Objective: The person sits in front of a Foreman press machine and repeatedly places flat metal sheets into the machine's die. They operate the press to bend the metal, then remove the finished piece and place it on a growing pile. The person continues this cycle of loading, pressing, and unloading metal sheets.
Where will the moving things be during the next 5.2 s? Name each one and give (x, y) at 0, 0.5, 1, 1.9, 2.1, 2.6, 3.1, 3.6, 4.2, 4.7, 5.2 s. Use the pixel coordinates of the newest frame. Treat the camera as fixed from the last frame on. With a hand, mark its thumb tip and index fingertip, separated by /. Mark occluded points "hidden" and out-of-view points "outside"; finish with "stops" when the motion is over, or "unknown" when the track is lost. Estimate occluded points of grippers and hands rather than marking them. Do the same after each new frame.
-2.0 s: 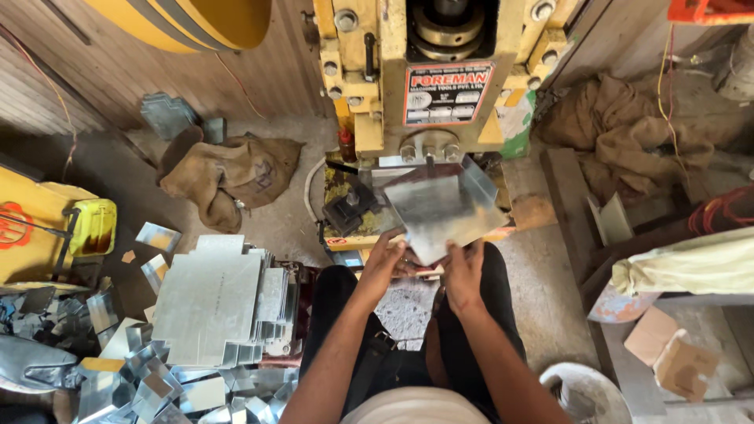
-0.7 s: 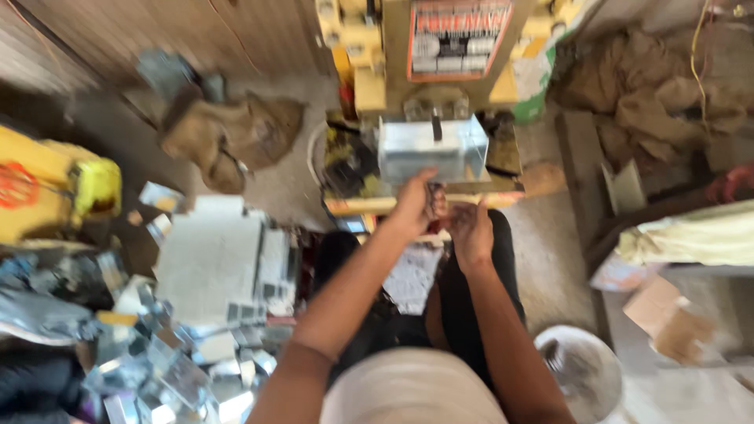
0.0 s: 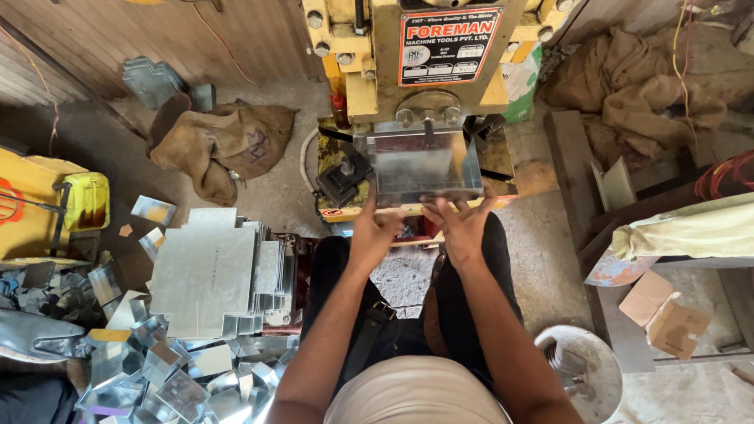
notched galvanized metal sheet: (424, 167) (421, 162) (423, 160) (446, 174) (439, 208) (184, 305) hidden hidden hidden hidden hidden
notched galvanized metal sheet: (204, 274) (204, 274) (204, 274) (204, 274) (204, 274) (204, 274) (201, 287) (173, 292) (394, 252) (419, 219) (416, 210)
left hand: (399, 212)/(375, 181) (382, 195)/(371, 173) (384, 195)/(370, 175) (404, 223)/(394, 198) (390, 269)/(392, 252) (384, 299)/(387, 289) (201, 255)/(162, 249) (130, 271)/(104, 284) (343, 237)/(344, 232) (381, 252)/(381, 244) (363, 239)/(376, 230)
right hand: (440, 202)/(478, 179) (457, 190)/(471, 159) (459, 186)/(474, 166) (507, 186)/(485, 181) (487, 211)/(491, 200) (325, 302)/(314, 303) (378, 266)/(366, 267) (379, 265)/(365, 265) (430, 290)/(430, 267) (472, 240)/(473, 220) (479, 231)/(472, 215)

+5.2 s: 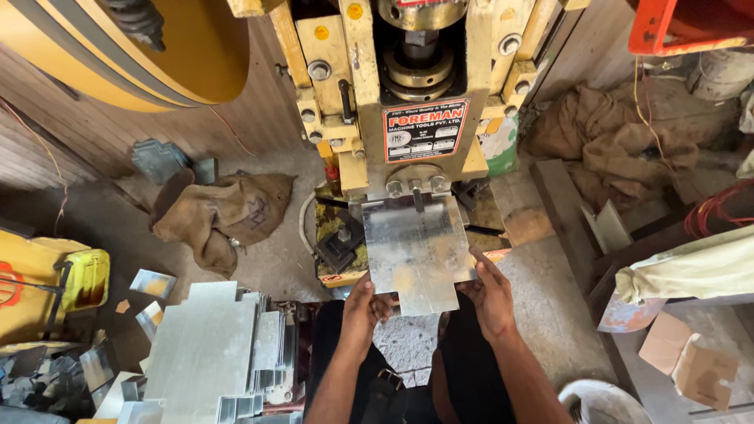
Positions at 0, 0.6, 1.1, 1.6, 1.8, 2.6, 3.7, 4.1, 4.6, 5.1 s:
notched galvanized metal sheet: (418, 250) (416, 244) (415, 249) (427, 234) (425, 237) (436, 219) (422, 231) (421, 225) (424, 210) (429, 263)
left hand: (369, 281)/(380, 271) (354, 278)/(379, 261) (405, 285)/(398, 262) (387, 280)/(393, 272) (384, 282)/(393, 274) (349, 272)/(380, 266) (396, 272)/(389, 255) (396, 279)/(399, 269) (426, 227)/(436, 244) (379, 256)/(399, 266)
right hand: (480, 266)/(471, 252) (463, 232)/(453, 223) (474, 327)/(455, 318) (476, 270)/(478, 248) (477, 269)/(478, 246) (516, 236)/(482, 235) (439, 270)/(430, 275) (435, 262)/(427, 270) (478, 255)/(453, 264) (479, 234)/(446, 228)

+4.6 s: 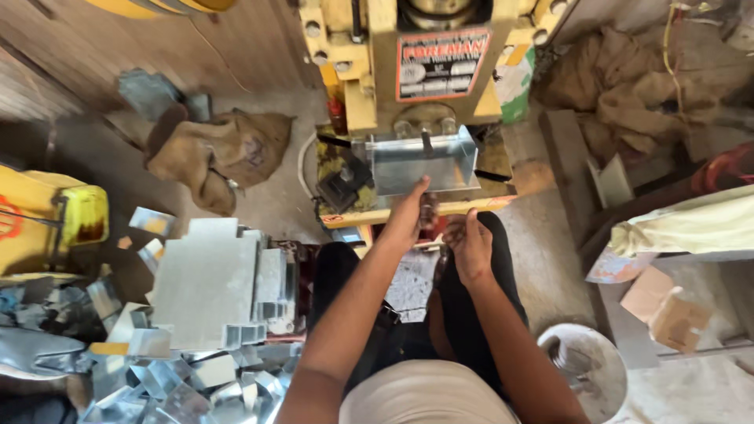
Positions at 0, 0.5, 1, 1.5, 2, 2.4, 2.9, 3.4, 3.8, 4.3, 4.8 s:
notched galvanized metal sheet: (424, 165) (426, 220) (419, 167) (420, 172) (434, 165) (431, 205) (261, 271) hidden hidden hidden hidden
notched galvanized metal sheet: (205, 284) (205, 284) (205, 284) (205, 284) (205, 284) (205, 284) (205, 284) (220, 292) (203, 273) (401, 224) (429, 204)
left hand: (425, 182)/(435, 201) (375, 210)/(395, 221) (387, 206)/(371, 182) (383, 202)/(366, 194) (405, 206)/(378, 179) (343, 252)/(373, 262) (347, 295)/(357, 296) (182, 285)/(146, 293) (156, 250)/(133, 262) (347, 208)/(350, 211) (384, 232)/(389, 235)
right hand: (478, 213)/(451, 222) (480, 190)/(446, 185) (441, 199)/(468, 164) (447, 200)/(467, 176) (473, 187)/(483, 160) (473, 222)/(486, 215) (332, 295)/(321, 273) (402, 259)/(393, 255) (424, 253)/(417, 249) (438, 269)/(436, 247) (468, 224)/(483, 192)

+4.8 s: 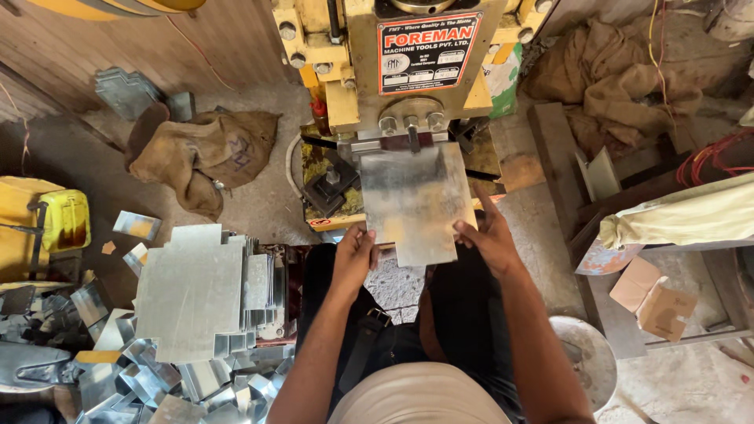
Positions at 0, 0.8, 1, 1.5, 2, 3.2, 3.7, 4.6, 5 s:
notched galvanized metal sheet: (417, 203) (413, 191) (426, 190) (425, 212) (407, 197) (437, 184) (405, 181) (401, 167) (399, 199)
left hand: (372, 232)/(377, 235) (341, 218)/(364, 211) (356, 225)/(385, 215) (400, 239)/(392, 221) (368, 237)/(371, 224) (371, 223)/(393, 216) (373, 215)/(370, 201) (398, 184)/(408, 198) (389, 216)/(393, 238)
right hand: (456, 222)/(471, 189) (479, 170)/(454, 174) (472, 192)/(461, 179) (500, 236)/(488, 230) (456, 226)/(460, 200) (471, 198)/(466, 179) (421, 218)/(414, 224) (438, 219)/(419, 227) (481, 202)/(452, 208)

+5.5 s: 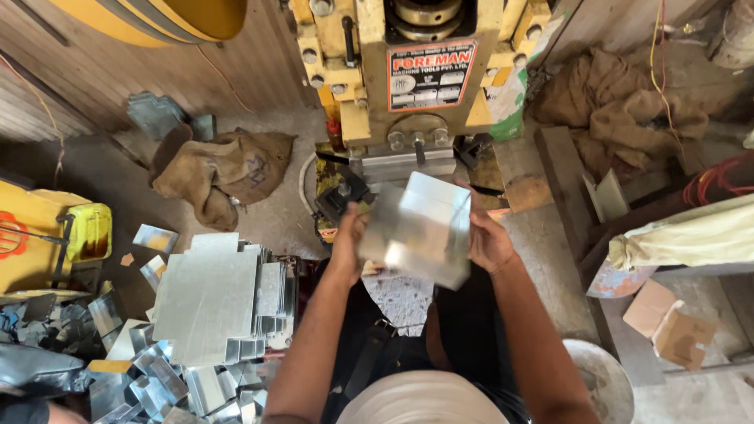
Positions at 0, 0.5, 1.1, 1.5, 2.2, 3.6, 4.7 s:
notched galvanized metal sheet: (417, 230) (421, 174) (420, 173) (423, 173) (443, 220) (204, 367) hidden
left hand: (354, 211)/(375, 214) (390, 217)/(373, 196) (385, 209)/(373, 190) (387, 204)/(362, 188) (374, 280)/(369, 261) (155, 423)/(204, 394) (185, 272)/(142, 274)
right hand: (475, 222)/(455, 197) (447, 211)/(469, 188) (457, 201)/(469, 180) (457, 198)/(477, 174) (491, 228)/(495, 218) (246, 341)/(239, 321) (314, 306)/(307, 302)

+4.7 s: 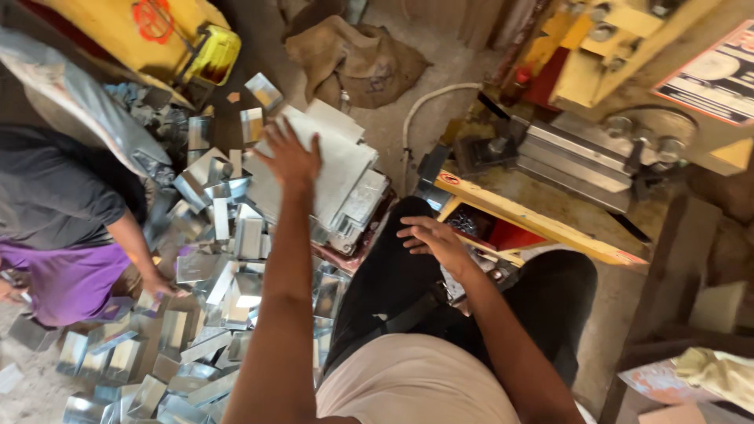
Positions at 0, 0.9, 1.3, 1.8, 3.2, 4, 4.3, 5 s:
notched galvanized metal sheet: (313, 165) (498, 218) (530, 212) (539, 200) (529, 212) (544, 192) (548, 191) (552, 188)
left hand: (317, 132)/(282, 112) (474, 181)/(472, 182) (496, 210)/(494, 215) (498, 185)/(498, 191) (506, 202)/(509, 201) (493, 188)/(498, 197) (488, 177)/(502, 191) (519, 195)/(521, 192)
right hand: (415, 227)/(405, 221) (522, 276)/(524, 258) (588, 255)/(608, 237) (605, 237)/(609, 220) (617, 266)/(627, 251) (616, 235)/(602, 222) (645, 241)/(614, 221) (568, 225)/(569, 217)

